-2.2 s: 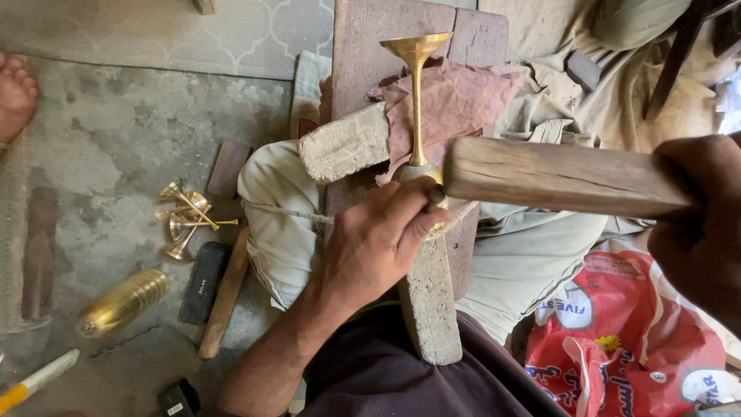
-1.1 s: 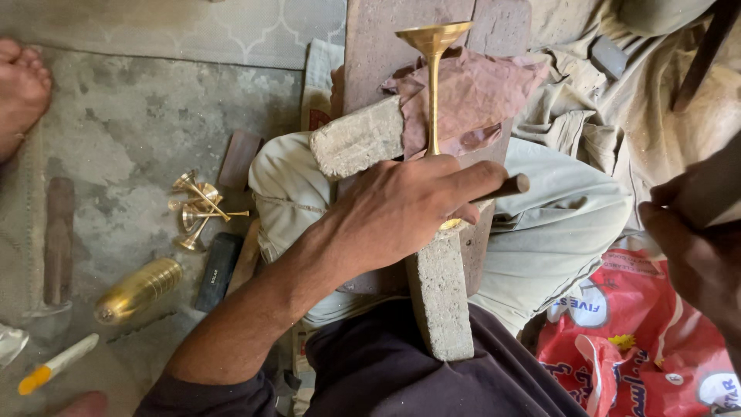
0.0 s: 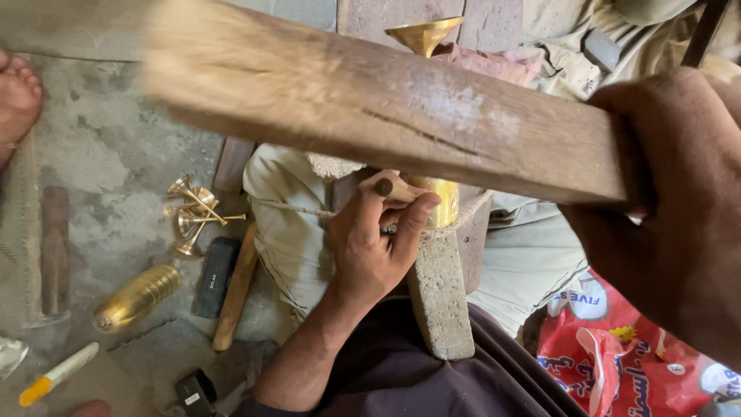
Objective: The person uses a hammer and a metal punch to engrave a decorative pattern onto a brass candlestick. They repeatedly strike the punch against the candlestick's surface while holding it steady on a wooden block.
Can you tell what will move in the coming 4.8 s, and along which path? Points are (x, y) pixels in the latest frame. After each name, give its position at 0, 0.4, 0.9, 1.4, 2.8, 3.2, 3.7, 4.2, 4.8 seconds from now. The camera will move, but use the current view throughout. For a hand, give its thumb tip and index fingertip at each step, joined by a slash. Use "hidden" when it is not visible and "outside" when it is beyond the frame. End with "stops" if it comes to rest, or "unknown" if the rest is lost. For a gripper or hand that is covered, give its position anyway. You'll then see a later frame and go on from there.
wooden bar mallet: (405, 114) (449, 171) (449, 156) (610, 148) (497, 158) (487, 167) (503, 119) (482, 143) (482, 144)
metal punch: (386, 189) (390, 182) (397, 173) (404, 162) (441, 195) (437, 192) stops
left hand: (427, 204)/(410, 188) (427, 208)/(417, 196) (436, 206)/(423, 192) (436, 183)/(421, 144) (453, 211)/(452, 181) (449, 212)/(447, 182) (446, 208)/(437, 181) (453, 206)/(444, 178) (450, 208)/(445, 184)
right hand: (555, 186)/(588, 115) (578, 181)/(562, 107) (577, 162)/(556, 111) (553, 224)/(585, 216) (579, 176)/(585, 151) (566, 186)/(565, 159) (567, 194)/(593, 155) (580, 167)/(579, 132) (570, 174)/(577, 142)

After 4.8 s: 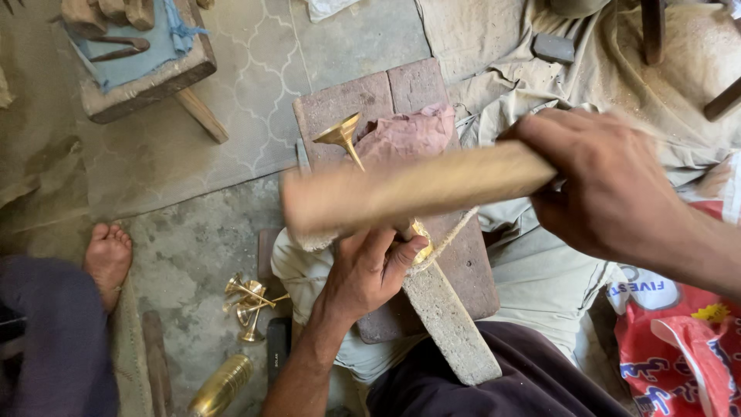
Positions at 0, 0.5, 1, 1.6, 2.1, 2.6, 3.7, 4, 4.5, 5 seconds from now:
wooden bar mallet: (440, 183) (471, 89) (429, 177) (418, 162) (426, 148) (463, 194) (420, 166) (438, 194) (450, 194) (424, 131)
right hand: (526, 188)/(520, 160) (527, 189)/(504, 153) (520, 180)/(505, 161) (515, 189)/(508, 160) (516, 195)/(516, 160) (556, 187)/(544, 151) (510, 177)/(502, 159) (529, 185)/(511, 158) (566, 225)/(568, 171) (548, 210)/(567, 167)

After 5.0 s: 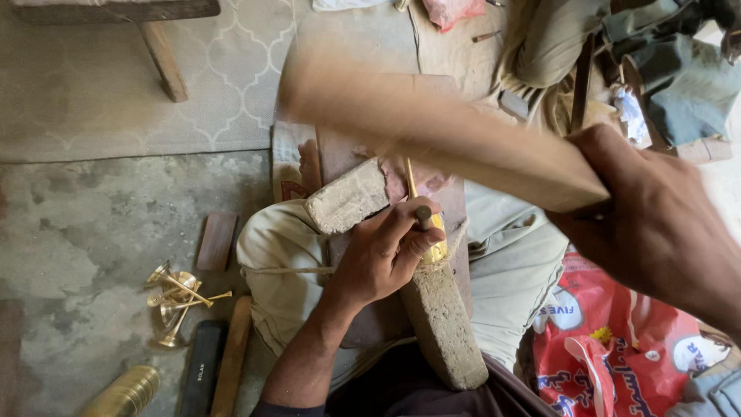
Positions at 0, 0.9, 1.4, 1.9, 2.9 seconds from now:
wooden bar mallet: (452, 133) (472, 213) (455, 183) (453, 209) (462, 94)
metal punch: (424, 217) (422, 231) (421, 238) (424, 242) (426, 246)
left hand: (439, 240)/(436, 210) (438, 247)/(433, 231) (435, 257)/(434, 235) (438, 261)/(437, 233) (435, 271)/(436, 239)
right hand: (558, 210)/(577, 177) (590, 204)/(587, 178) (572, 207)/(568, 185) (565, 197)/(557, 175) (534, 190)/(539, 190)

